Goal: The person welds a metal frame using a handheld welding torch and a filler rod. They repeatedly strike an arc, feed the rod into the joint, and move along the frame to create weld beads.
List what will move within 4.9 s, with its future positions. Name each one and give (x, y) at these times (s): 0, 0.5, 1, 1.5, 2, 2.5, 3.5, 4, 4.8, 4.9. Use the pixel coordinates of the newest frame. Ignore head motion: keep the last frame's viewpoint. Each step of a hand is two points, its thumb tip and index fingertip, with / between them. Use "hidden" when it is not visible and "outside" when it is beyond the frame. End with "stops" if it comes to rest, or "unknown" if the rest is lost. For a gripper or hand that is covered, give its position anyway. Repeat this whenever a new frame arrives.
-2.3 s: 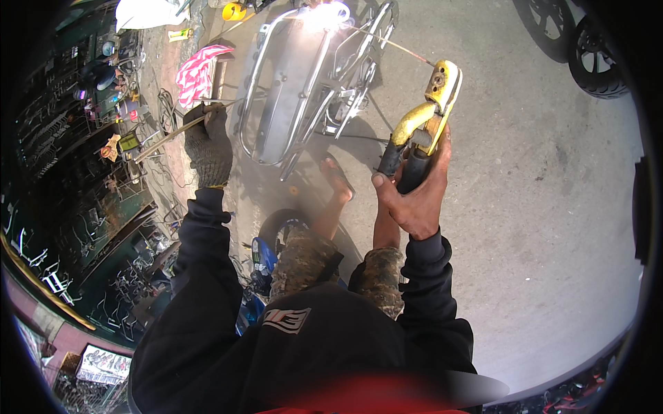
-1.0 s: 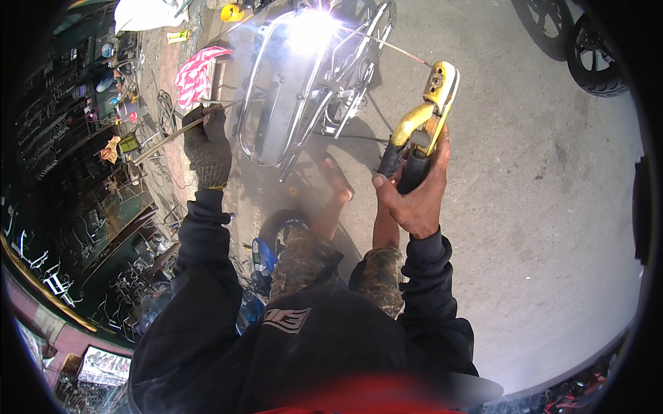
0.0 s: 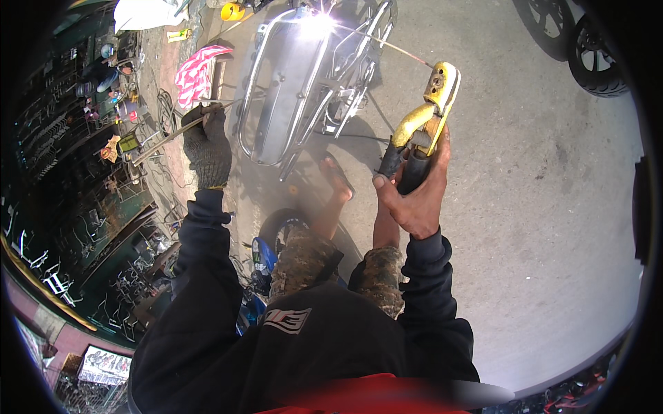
right hand: (377, 178)/(441, 122) (377, 178)/(440, 124) (376, 178)/(440, 126) (376, 176)/(441, 123) (371, 178)/(438, 123) (377, 178)/(436, 122) (374, 178)/(435, 123) (370, 180)/(441, 125) (364, 180)/(429, 126) (363, 180)/(427, 126)

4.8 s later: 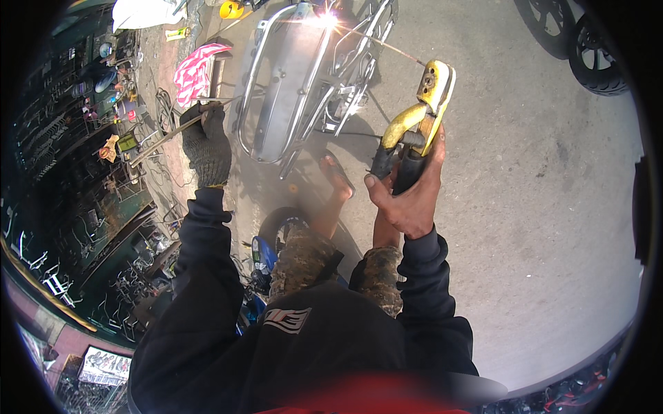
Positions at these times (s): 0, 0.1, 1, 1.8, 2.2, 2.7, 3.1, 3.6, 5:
yellow welding electrode holder: (420, 118) (419, 118) (405, 154) (348, 188) (352, 183) (353, 178) (356, 181) (355, 177) (343, 168)
bundle of thin welding rods: (189, 123) (188, 123) (181, 114) (187, 80) (188, 84) (190, 86) (188, 85) (188, 84) (184, 89)
left hand: (215, 110)/(208, 107) (215, 110)/(208, 108) (218, 103)/(216, 100) (227, 87)/(226, 80) (225, 87)/(223, 79) (224, 88)/(222, 79) (225, 87)/(221, 77) (224, 87)/(221, 77) (222, 90)/(219, 83)
right hand: (368, 177)/(433, 123) (367, 177)/(431, 122) (335, 197)/(413, 162) (282, 204)/(359, 192) (285, 200)/(359, 184) (290, 200)/(360, 179) (289, 204)/(364, 184) (292, 200)/(366, 180) (282, 192)/(361, 182)

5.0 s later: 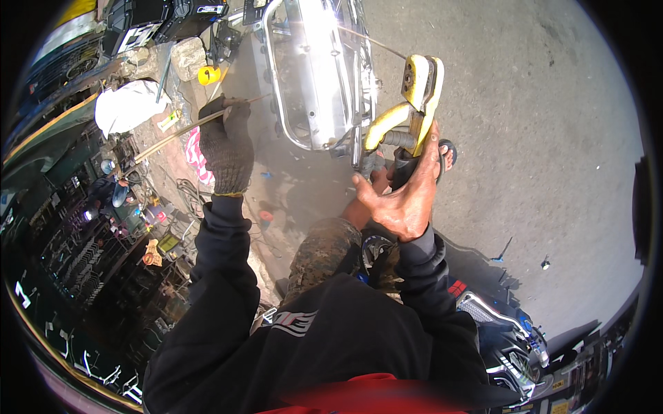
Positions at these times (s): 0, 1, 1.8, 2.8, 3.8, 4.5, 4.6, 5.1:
right hand: (359, 179)/(435, 122) (355, 176)/(429, 122) (354, 178)/(429, 124) (353, 179)/(428, 124) (352, 179)/(428, 125) (353, 174)/(420, 121) stops

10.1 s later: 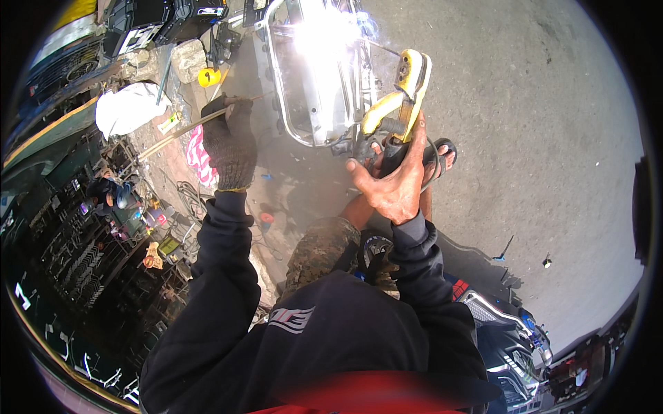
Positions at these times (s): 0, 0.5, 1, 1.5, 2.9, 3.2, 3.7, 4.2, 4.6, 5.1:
yellow welding electrode holder: (403, 108) (417, 153) (405, 157) (399, 148) (403, 139) stops
right hand: (354, 164)/(417, 114) (358, 203)/(427, 154) (347, 209)/(418, 158) (344, 200)/(413, 153) (351, 193)/(417, 140) stops

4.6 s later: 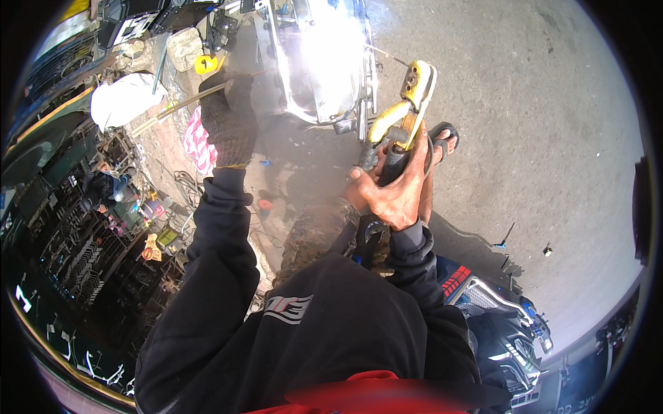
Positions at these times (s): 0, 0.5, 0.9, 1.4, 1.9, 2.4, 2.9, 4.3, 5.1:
yellow welding electrode holder: (407, 116) (409, 119) (405, 116) (407, 116) (401, 115) (406, 116) (398, 115) (372, 192) (375, 175)
bundle of thin welding rods: (194, 98) (194, 99) (195, 98) (197, 98) (196, 100) (195, 100) (196, 100) (212, 36) (203, 40)
left hand: (241, 80)/(228, 77) (242, 81)/(230, 78) (240, 80)/(227, 77) (239, 80)/(227, 78) (240, 81)/(227, 78) (239, 81)/(226, 77) (241, 80)/(227, 78) (254, 49)/(245, 42) (254, 53)/(240, 40)
right hand: (357, 173)/(423, 120) (357, 173)/(423, 119) (356, 171)/(420, 119) (352, 172)/(418, 122) (352, 168)/(416, 118) (351, 170)/(419, 121) (350, 169)/(412, 118) (311, 221)/(382, 191) (324, 208)/(397, 185)

